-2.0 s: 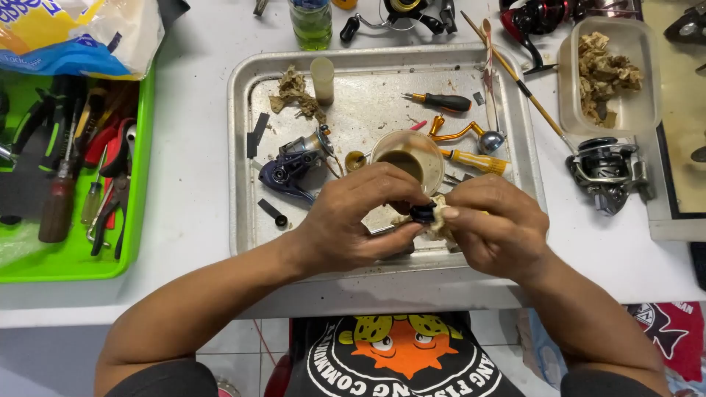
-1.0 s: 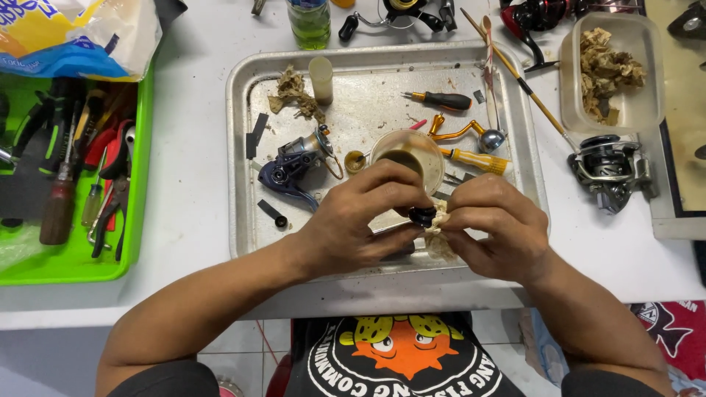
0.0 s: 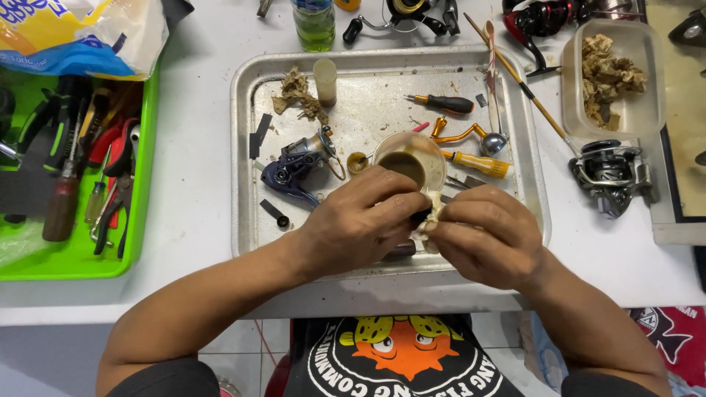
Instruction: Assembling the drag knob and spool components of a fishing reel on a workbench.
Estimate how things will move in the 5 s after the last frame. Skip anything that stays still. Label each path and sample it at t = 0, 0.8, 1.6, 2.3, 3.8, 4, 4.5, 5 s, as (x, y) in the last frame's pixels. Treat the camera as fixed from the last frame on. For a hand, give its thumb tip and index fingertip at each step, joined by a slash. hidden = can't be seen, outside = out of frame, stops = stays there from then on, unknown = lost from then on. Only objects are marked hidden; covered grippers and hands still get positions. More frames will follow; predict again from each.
left hand: (419, 209)/(427, 202) (425, 233)/(430, 211) (424, 213)/(429, 204) (426, 224)/(429, 211) (421, 223)/(426, 199) (417, 214)/(420, 196) (425, 226)/(424, 201) (420, 219)/(418, 206)
right hand: (430, 237)/(435, 225) (449, 226)/(451, 217) (434, 209)/(441, 218) (435, 216)/(441, 218) (435, 226)/(437, 217) (432, 212)/(434, 211) (435, 221)/(447, 210) (432, 219)/(436, 236)

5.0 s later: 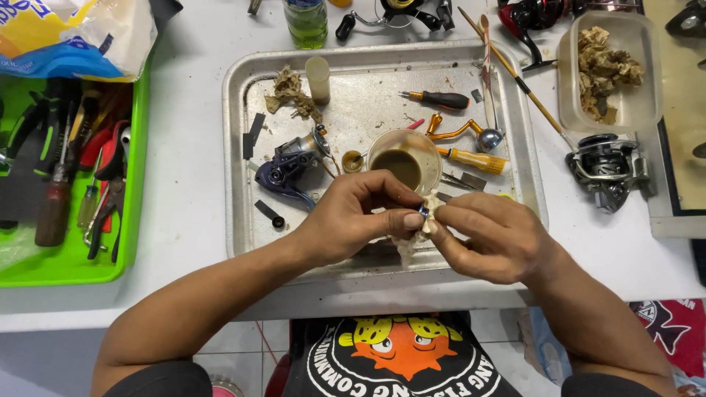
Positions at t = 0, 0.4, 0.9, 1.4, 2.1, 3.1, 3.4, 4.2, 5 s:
black drag knob: (424, 211) (426, 223) (423, 217) (422, 211) (422, 204) (414, 198) (420, 205) (415, 193) (444, 183)
crumpled stained tissue: (427, 217) (426, 237) (426, 236) (430, 227) (434, 212) (432, 210) (435, 209) (472, 195) (471, 200)
left hand: (416, 219)/(415, 205) (429, 233)/(430, 221) (426, 233)/(428, 202) (422, 230)/(425, 219) (420, 217)/(422, 186) (412, 209)/(410, 156) (416, 217)/(413, 165) (401, 201)/(399, 156) (420, 209)/(418, 155)
right hand: (428, 218)/(432, 236) (439, 223)/(443, 215) (422, 227)/(426, 223) (433, 224)/(440, 206) (435, 214)/(444, 202) (435, 205)/(446, 193) (441, 200)/(450, 189) (484, 206)/(487, 175) (438, 203)/(445, 164)

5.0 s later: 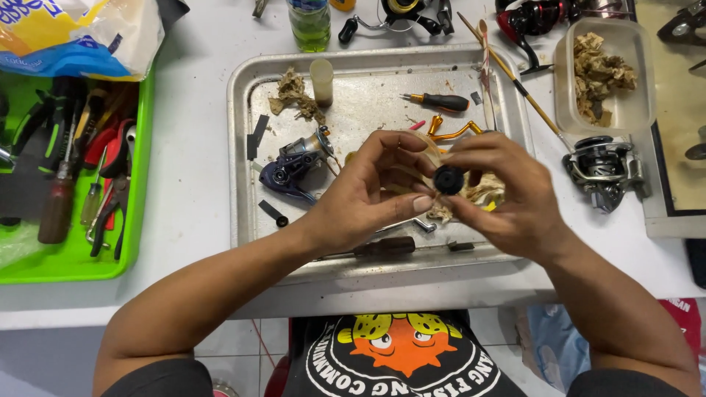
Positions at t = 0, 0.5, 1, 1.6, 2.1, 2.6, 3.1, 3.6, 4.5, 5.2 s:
black drag knob: (448, 180) (508, 107) (527, 110) (526, 121) (478, 148) (474, 139) (495, 122) (517, 58) (442, 74) (468, 62)
crumpled stained tissue: (474, 196) (462, 188) (478, 206) (499, 229) (479, 224) stops
blue spinning reel with gold bail: (297, 164) (297, 164) (297, 164) (297, 164) (297, 164) (308, 163) (306, 154) (370, 125) (361, 81) (370, 89)
left hand: (426, 203)/(424, 151) (488, 206)/(484, 200) (502, 212)/(494, 217) (492, 243)/(513, 244) (339, 197)/(312, 111) (316, 179)/(306, 137) (314, 176)/(319, 122) (381, 158)/(394, 94) (384, 115)/(361, 53) (391, 131)/(368, 63)
right hand: (442, 199)/(449, 161) (495, 122)/(511, 92) (516, 129)/(532, 96) (520, 142)/(521, 107) (482, 167)/(469, 129) (472, 162)/(470, 123) (495, 140)/(487, 108) (519, 75)/(509, 42) (442, 95)/(433, 56) (465, 90)/(460, 47)

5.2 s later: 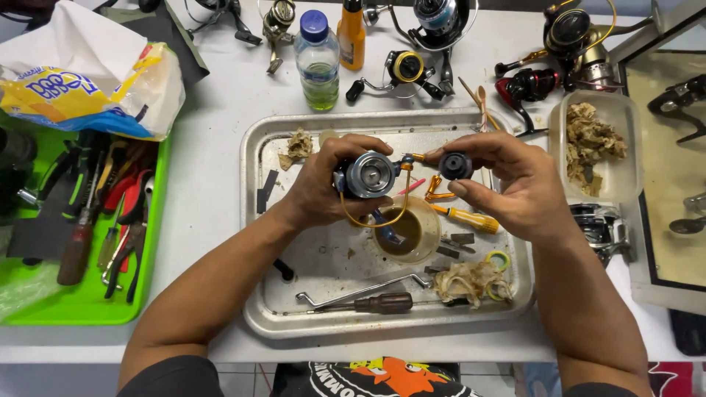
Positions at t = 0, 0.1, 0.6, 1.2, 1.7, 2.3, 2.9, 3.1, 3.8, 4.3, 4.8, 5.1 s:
black drag knob: (456, 165) (448, 165) (460, 159) (472, 160) (444, 168) (406, 217) (422, 182) (411, 149) (412, 144) (414, 192) (414, 185) (413, 184)
blue spinning reel with gold bail: (367, 178) (367, 178) (371, 175) (363, 179) (366, 194) (316, 140) (311, 139) (309, 136) (353, 183) (378, 243) (389, 239) (395, 239)
clear plastic cup of brown liquid: (404, 229) (404, 229) (404, 229) (404, 229) (404, 229) (393, 234) (411, 210) (399, 178) (379, 135) (382, 142) stops
left hand: (386, 208)/(366, 153) (386, 209)/(366, 156) (385, 196)/(375, 151) (381, 196)/(363, 156) (383, 207)/(372, 158) (336, 146)/(315, 100) (328, 146)/(311, 97) (328, 147)/(310, 95) (367, 204)/(374, 138) (379, 262)/(419, 204) (389, 259)/(422, 203) (389, 256)/(418, 201)
right hand: (451, 190)/(449, 150) (446, 188)/(441, 147) (455, 178)/(447, 137) (465, 179)/(458, 141) (435, 190)/(434, 152) (410, 232)/(402, 212) (424, 198)/(419, 181) (416, 165)/(410, 150) (415, 163)/(403, 129) (417, 212)/(403, 168) outside outside

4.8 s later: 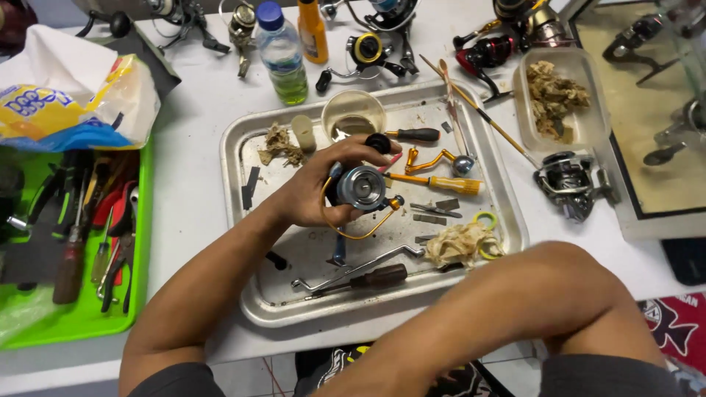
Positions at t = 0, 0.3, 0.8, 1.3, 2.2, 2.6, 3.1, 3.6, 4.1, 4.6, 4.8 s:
black drag knob: (377, 143) (377, 143) (379, 144) (361, 125) (369, 161) (375, 167) (377, 168) (377, 168) (345, 139) (371, 171) (375, 179)
crumpled stained tissue: (461, 245) (461, 245) (461, 245) (461, 245) (464, 220) (367, 223) (372, 216) (368, 220) (455, 227) (451, 251) (451, 251)
blue spinning reel with gold bail: (357, 191) (360, 190) (361, 191) (350, 175) (360, 217) (354, 223) (352, 221) (352, 221) (342, 204) (355, 231) (356, 237)
left hand: (367, 219)/(390, 161) (367, 217)/(386, 160) (366, 215)/(386, 160) (357, 201)/(368, 145) (359, 231)/(380, 181) (366, 240)/(387, 184) (363, 239)/(387, 183) (357, 240)/(386, 181) (347, 220)/(360, 149) (355, 248)/(382, 188) (355, 255)/(385, 199)
right hand: (395, 387)/(401, 385) (381, 390)/(388, 386) (345, 383)/(357, 377) outside (479, 234)/(473, 214) (381, 230)/(380, 222) (384, 221)/(375, 224) (390, 221)/(372, 228) (454, 233)/(449, 216) (444, 197)/(438, 174) (393, 201)/(369, 158)

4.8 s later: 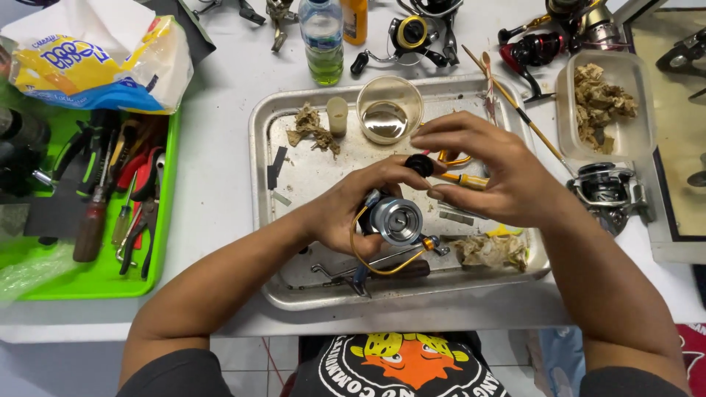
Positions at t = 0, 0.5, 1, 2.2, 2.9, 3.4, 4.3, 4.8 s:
black drag knob: (418, 165) (448, 151) (432, 179) (421, 192) (413, 196) (413, 197) (413, 193) (416, 199)
blue spinning reel with gold bail: (390, 222) (385, 201) (391, 192) (392, 196) (387, 197) (389, 198) (396, 199) (401, 201)
left hand: (388, 240)/(424, 188) (383, 222)/(412, 161) (400, 214)/(398, 157) (405, 218)/(405, 160) (395, 217)/(402, 152) (396, 219)/(406, 156) (407, 204)/(400, 176) (403, 201)/(407, 183)
right hand: (432, 191)/(415, 143) (438, 175)/(439, 138) (425, 196)/(419, 161) (419, 212)/(417, 172) (417, 212)/(407, 176) (419, 201)/(424, 191) (418, 200)/(422, 188) (422, 205)/(427, 213)

